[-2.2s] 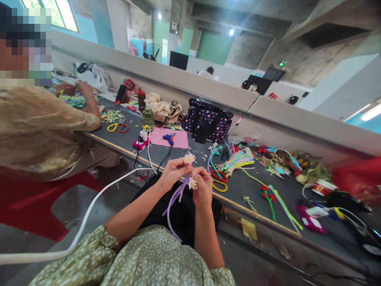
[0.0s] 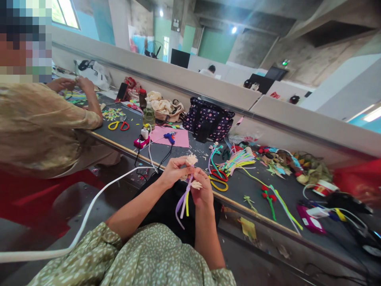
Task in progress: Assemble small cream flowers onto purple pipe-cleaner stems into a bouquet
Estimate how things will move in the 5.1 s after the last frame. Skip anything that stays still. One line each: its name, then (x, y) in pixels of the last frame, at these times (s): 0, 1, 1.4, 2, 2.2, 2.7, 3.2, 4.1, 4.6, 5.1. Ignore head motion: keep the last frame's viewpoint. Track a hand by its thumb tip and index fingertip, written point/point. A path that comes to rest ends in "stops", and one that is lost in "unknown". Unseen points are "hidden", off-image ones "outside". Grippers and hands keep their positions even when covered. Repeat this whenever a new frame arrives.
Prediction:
cream flower bouquet with purple stems: (191, 176) (189, 172) (191, 167) (189, 168) (188, 170) (189, 171) (187, 169) (191, 166) (191, 164) (194, 167)
left hand: (216, 169)/(212, 172) (216, 167)/(214, 168) (216, 164)/(214, 166) (214, 164)/(212, 166) (214, 165)/(213, 167) (214, 166)/(212, 166) (214, 165)/(212, 167) (216, 161)/(213, 161) stops
right hand: (215, 172)/(215, 177) (215, 171)/(215, 174) (216, 169)/(215, 171) stops

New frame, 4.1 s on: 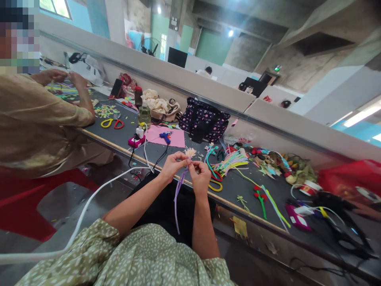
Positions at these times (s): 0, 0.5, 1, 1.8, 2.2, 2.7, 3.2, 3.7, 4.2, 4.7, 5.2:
cream flower bouquet with purple stems: (187, 167) (187, 164) (189, 167) (191, 159) (196, 164) (211, 171) (205, 157) (205, 163) (190, 156) (192, 154) (195, 153)
left hand: (212, 161)/(209, 161) (212, 159)/(210, 160) (213, 159)/(211, 162) (213, 164)/(211, 167) (217, 172)/(216, 172) (230, 184)/(230, 182) (222, 169)/(223, 169) (221, 174)/(222, 175) (210, 167)/(210, 167) (212, 165)/(211, 165) (214, 163)/(214, 163)

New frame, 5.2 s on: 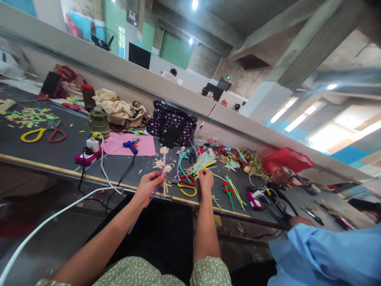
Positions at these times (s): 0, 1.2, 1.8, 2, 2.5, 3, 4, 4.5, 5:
cream flower bouquet with purple stems: (163, 168) (162, 168) (160, 167) (160, 169) (175, 177) (175, 181) (175, 174) stops
light purple pipe cleaner: hidden (203, 165) (201, 177) (211, 189) (178, 216) (168, 225) (169, 189) (164, 216) (162, 214)
left hand: (186, 176)/(186, 176) (187, 179)/(186, 179) (185, 178)/(184, 176) (185, 178)/(184, 176) (193, 186)/(191, 179) (195, 188)/(192, 187) (192, 180)/(192, 181) (193, 181)/(193, 177) (193, 176)/(191, 177)
right hand: (221, 171)/(220, 172) (219, 168)/(221, 167) (221, 189)/(220, 185) (225, 195)/(224, 192) (195, 186)/(193, 184) (195, 184)/(195, 182) (200, 172)/(201, 175) (195, 177)/(195, 177) (194, 179)/(192, 176)

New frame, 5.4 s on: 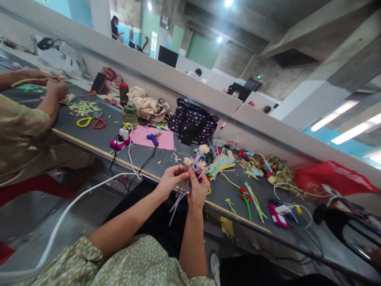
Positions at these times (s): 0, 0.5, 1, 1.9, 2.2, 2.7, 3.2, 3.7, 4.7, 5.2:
light purple pipe cleaner: (179, 201) (177, 206) (194, 178) (194, 171) (194, 171) (191, 207) (189, 205) (192, 201) (190, 205) (191, 176)
right hand: (212, 171)/(211, 172) (212, 170)/(212, 172) (221, 176)/(217, 173) (212, 171)/(211, 171) (212, 171)/(210, 172) (213, 173)/(211, 172) stops

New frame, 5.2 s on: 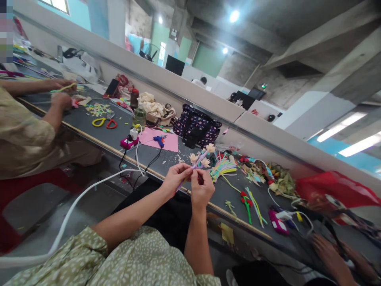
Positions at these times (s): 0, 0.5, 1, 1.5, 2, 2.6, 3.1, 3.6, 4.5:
cream flower bouquet with purple stems: (198, 162) (197, 163) (197, 162) (197, 161) (199, 160) (201, 155) (200, 154) (202, 156) (202, 160)
light purple pipe cleaner: (196, 172) (198, 172) (214, 202) (190, 200) (190, 203) (196, 201) (199, 198) (198, 167) (195, 190)

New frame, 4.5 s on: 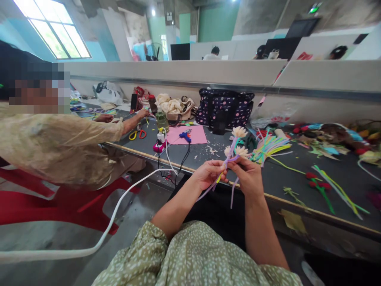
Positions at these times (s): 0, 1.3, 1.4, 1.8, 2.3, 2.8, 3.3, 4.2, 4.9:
cream flower bouquet with purple stems: (232, 153) (228, 151) (228, 150) (227, 152) (228, 154) (226, 149) (225, 147) (226, 152) (226, 151)
light purple pipe cleaner: (234, 186) (217, 185) (216, 185) (235, 186) (232, 191) (237, 190) (235, 193) (224, 190) (224, 190)
left hand: (247, 169)/(246, 167) (244, 161)/(243, 162) (244, 161)/(243, 161) (246, 164)/(244, 163) (246, 167)/(243, 166) (249, 163)/(245, 161) (242, 161)/(246, 159) (242, 161)/(241, 162) (245, 163)/(243, 166)

